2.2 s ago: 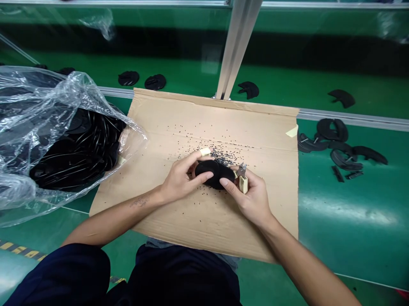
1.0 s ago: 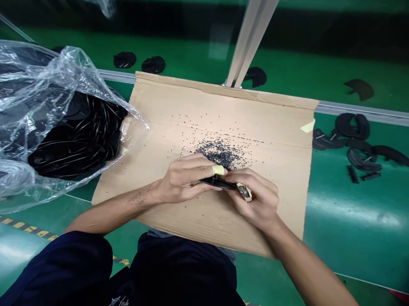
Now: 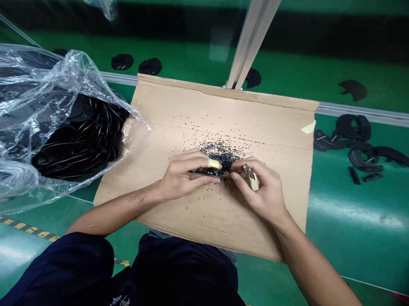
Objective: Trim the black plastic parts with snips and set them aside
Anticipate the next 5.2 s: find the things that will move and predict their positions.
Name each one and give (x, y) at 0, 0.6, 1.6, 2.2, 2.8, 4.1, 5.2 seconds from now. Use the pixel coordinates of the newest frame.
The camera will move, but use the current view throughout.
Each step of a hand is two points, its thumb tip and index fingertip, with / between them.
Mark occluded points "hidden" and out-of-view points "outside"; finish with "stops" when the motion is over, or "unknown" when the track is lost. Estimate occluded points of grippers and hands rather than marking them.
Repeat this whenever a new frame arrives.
snips with pale yellow handles: (251, 177) (235, 183) (226, 200) (242, 180) (240, 182) (249, 185) (248, 171)
stack of black plastic discs: (210, 173) (217, 181) (227, 174) (230, 181) (233, 185) (245, 184) (221, 59)
left hand: (221, 181)/(220, 166) (224, 190)/(223, 180) (212, 169)/(219, 165) (207, 172)/(230, 170) (213, 177)/(229, 176) (238, 170)/(236, 169) (204, 68)/(205, 71)
right hand: (230, 172)/(230, 169) (231, 177)/(225, 171) (226, 184)/(221, 185) (239, 173)/(234, 166) (242, 171)/(236, 170) (258, 175)/(243, 173) (255, 169)/(244, 159)

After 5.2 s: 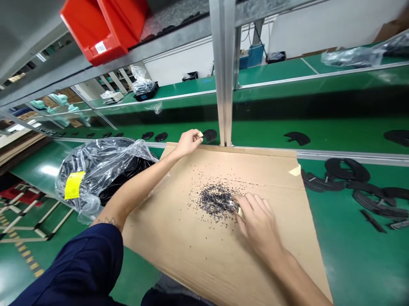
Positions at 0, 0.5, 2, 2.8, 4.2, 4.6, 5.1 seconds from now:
snips with pale yellow handles: (236, 207) (225, 222) (240, 207) (234, 215) (229, 206) (222, 212) (221, 214)
stack of black plastic discs: (209, 135) (179, 142) stops
stack of black plastic discs: hidden hidden (219, 201) (213, 205) (203, 202) (203, 209) (204, 213)
left hand: (201, 139)/(203, 140) (168, 180)/(166, 184) (208, 208)/(207, 204) (212, 202)/(212, 191) (209, 207)/(210, 196) (209, 212)/(211, 204) (210, 218)/(210, 209)
right hand: (241, 205)/(231, 197) (225, 213)/(216, 212) (221, 203)/(229, 211) (215, 209)/(222, 218) (221, 210)/(220, 193) (217, 212)/(217, 199) (222, 209)/(220, 202)

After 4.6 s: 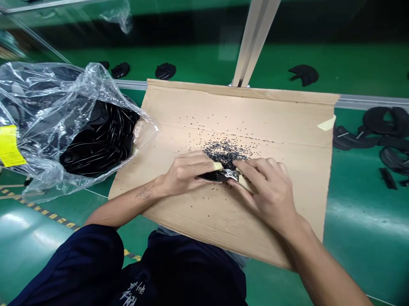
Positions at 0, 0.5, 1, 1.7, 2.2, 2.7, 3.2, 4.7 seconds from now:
snips with pale yellow handles: (236, 177) (235, 179) (235, 181) (234, 181) (233, 185) (242, 188) (240, 189) (247, 179)
stack of black plastic discs: (213, 175) (215, 179) (214, 180) (215, 182) (215, 185) (214, 181) (215, 179) (215, 176)
left hand: (220, 178)/(224, 170) (222, 185)/(222, 175) (222, 186)/(222, 175) (222, 190)/(222, 177) (224, 194)/(223, 180) (224, 188)/(226, 175) (227, 188)/(229, 176) (223, 172)/(224, 157)
right hand: (230, 177)/(231, 162) (235, 172)/(234, 166) (236, 172)/(234, 169) (245, 170)/(236, 171) (241, 174)/(235, 179) (221, 187)/(226, 180) (226, 183)/(222, 182) (223, 179)/(233, 180)

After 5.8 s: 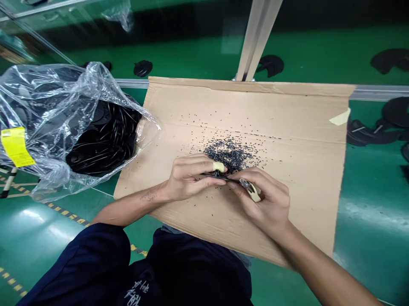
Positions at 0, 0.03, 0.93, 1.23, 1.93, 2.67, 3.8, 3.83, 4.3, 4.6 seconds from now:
snips with pale yellow handles: (251, 190) (251, 190) (268, 181) (246, 179) (242, 184) (247, 168) (249, 169) (250, 170) (275, 172) (269, 174)
stack of black plastic discs: (217, 176) (217, 177) (222, 172) (223, 178) (224, 188) (218, 161) (186, 62) stops
stack of black plastic discs: hidden hidden hidden hidden hidden hidden hidden hidden (224, 91) (245, 174)
left hand: (227, 183)/(228, 170) (228, 184)/(228, 170) (217, 169)/(228, 163) (222, 179)/(228, 169) (222, 183)/(228, 178) (217, 162)/(220, 151) (260, 55)/(254, 51) (259, 55)/(253, 52) (222, 83)/(226, 84) (235, 179)/(236, 180)
right hand: (231, 182)/(229, 180) (231, 182)/(228, 180) (250, 175)/(243, 168) (248, 172)/(239, 167) (246, 173)/(239, 171) (253, 165)/(248, 158) (260, 170)/(255, 164) (261, 170)/(256, 163) (264, 163)/(256, 155) (244, 178)/(238, 158)

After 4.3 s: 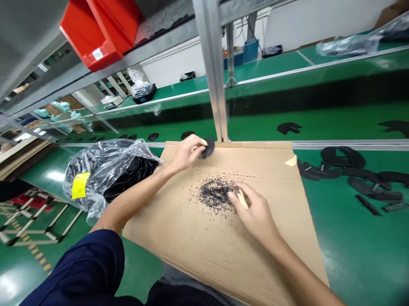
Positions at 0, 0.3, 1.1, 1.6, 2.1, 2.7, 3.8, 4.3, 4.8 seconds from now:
snips with pale yellow handles: (241, 197) (233, 197) (238, 189) (239, 191) (230, 210) (221, 221) (227, 206) (225, 208) (227, 205)
stack of black plastic discs: (206, 149) (220, 199) (222, 193) (225, 196) (221, 193) (217, 198) (208, 201) (206, 204) (203, 201)
single black plastic disc: hidden hidden (142, 157) (210, 192) (202, 189) (208, 197) hidden hidden hidden
left hand: (203, 145)/(206, 145) (214, 202)/(217, 206) (138, 162)/(138, 166) (203, 188)/(204, 184) (201, 182)/(202, 176) (211, 192)/(214, 193) (212, 208)/(214, 193) (211, 208)/(212, 199) (196, 190)/(213, 195)
right hand: (231, 190)/(229, 186) (215, 198)/(217, 189) (220, 189)/(230, 195) (222, 192)/(227, 193) (229, 199)/(222, 197) (225, 205)/(215, 205) (217, 203)/(213, 200) (213, 204)/(212, 205) (210, 203)/(214, 203)

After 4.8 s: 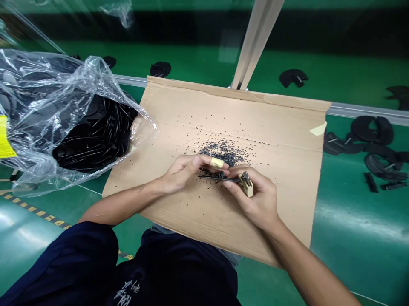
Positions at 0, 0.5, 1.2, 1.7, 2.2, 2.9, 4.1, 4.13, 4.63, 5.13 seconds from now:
snips with pale yellow handles: (246, 184) (239, 196) (244, 180) (237, 180) (239, 179) (241, 184) (238, 183) (238, 183) (237, 186) (245, 172)
stack of black plastic discs: (214, 176) (208, 193) (210, 174) (213, 177) (211, 178) (216, 174) (220, 185) (220, 185) (220, 186) (210, 155)
left hand: (210, 165)/(227, 169) (220, 190)/(219, 188) (219, 182)/(225, 170) (219, 183)/(226, 173) (222, 186)/(225, 175) (217, 176)/(221, 169) (216, 181)/(227, 177) (215, 181)/(227, 178) (217, 183)/(226, 180) (207, 155)/(213, 147)
right hand: (222, 179)/(226, 179) (221, 192)/(220, 190) (234, 177)/(229, 171) (236, 175)/(231, 171) (242, 174)/(233, 173) (233, 176)/(227, 173) (239, 174)/(231, 170) (238, 174)/(231, 170) (242, 175)/(234, 176) (247, 170)/(240, 167)

